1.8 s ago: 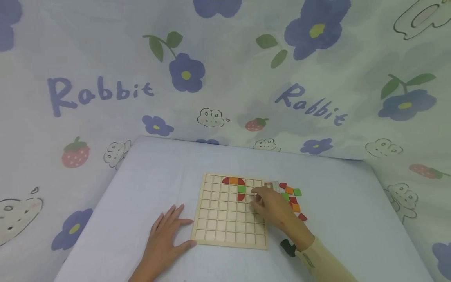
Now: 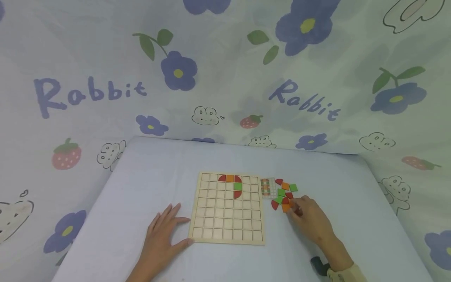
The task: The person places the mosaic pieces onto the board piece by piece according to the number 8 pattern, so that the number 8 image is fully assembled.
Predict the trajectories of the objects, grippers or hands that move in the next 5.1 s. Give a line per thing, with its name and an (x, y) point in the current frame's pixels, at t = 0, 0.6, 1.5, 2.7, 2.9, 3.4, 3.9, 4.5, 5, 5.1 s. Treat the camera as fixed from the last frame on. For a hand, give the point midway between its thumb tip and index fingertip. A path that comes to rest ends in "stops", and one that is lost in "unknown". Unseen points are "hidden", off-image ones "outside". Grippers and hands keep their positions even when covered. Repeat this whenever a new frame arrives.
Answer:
orange square tile: (286, 208) (286, 208) (285, 209) (285, 209) (285, 209) (284, 210) (276, 206) (260, 200) (248, 195) (247, 195)
right hand: (283, 210) (280, 212) (283, 215) (282, 215) (282, 215) (281, 215) (273, 212) (257, 204) (244, 200) (243, 200)

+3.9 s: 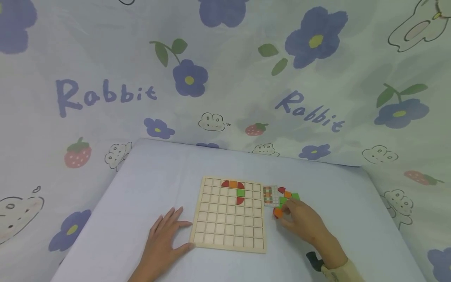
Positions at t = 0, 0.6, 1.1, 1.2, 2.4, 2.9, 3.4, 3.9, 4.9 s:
orange square tile: (278, 213) (263, 206) (252, 201) (250, 201) (232, 201) stops
right hand: (275, 218) (259, 211) (247, 205) (246, 205) (227, 205) (226, 205) (225, 204) (233, 205) (274, 210)

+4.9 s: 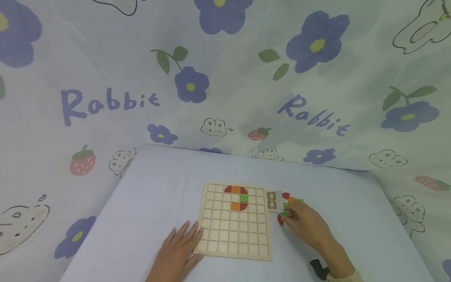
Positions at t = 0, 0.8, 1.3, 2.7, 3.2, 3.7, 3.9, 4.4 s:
red quarter-circle tile: (292, 216) (292, 216) (292, 215) (296, 218) (295, 217) (296, 216) (294, 215) (280, 210)
right hand: (278, 216) (288, 223) (286, 219) (292, 226) (291, 225) (293, 224) (291, 221) (277, 217)

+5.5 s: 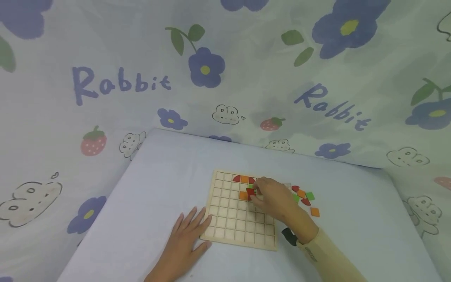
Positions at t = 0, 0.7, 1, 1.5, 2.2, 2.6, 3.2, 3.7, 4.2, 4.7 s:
red quarter-circle tile: (251, 192) (238, 192) (236, 193) stops
right hand: (245, 196) (233, 196) (230, 197) (231, 199) (230, 197) (232, 195) (257, 199) (282, 204) (296, 208) (304, 208)

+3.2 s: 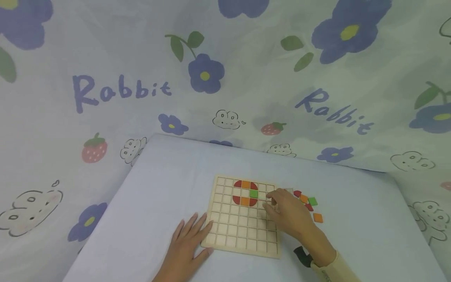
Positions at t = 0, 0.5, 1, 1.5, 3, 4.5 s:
right hand: (258, 204) (284, 210) (299, 213) (307, 214) (308, 205) (307, 206)

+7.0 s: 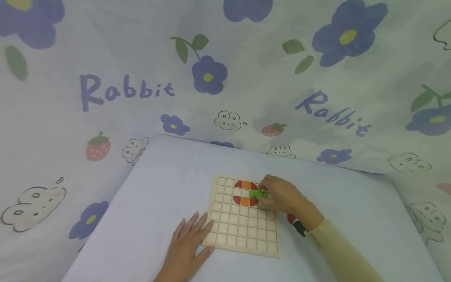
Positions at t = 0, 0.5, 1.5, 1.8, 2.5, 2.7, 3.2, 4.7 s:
green square tile: (259, 193) (246, 192) (237, 192) stops
right hand: (252, 197) (239, 196) (231, 194) (233, 193) (237, 195) (244, 197) (259, 208) (305, 227)

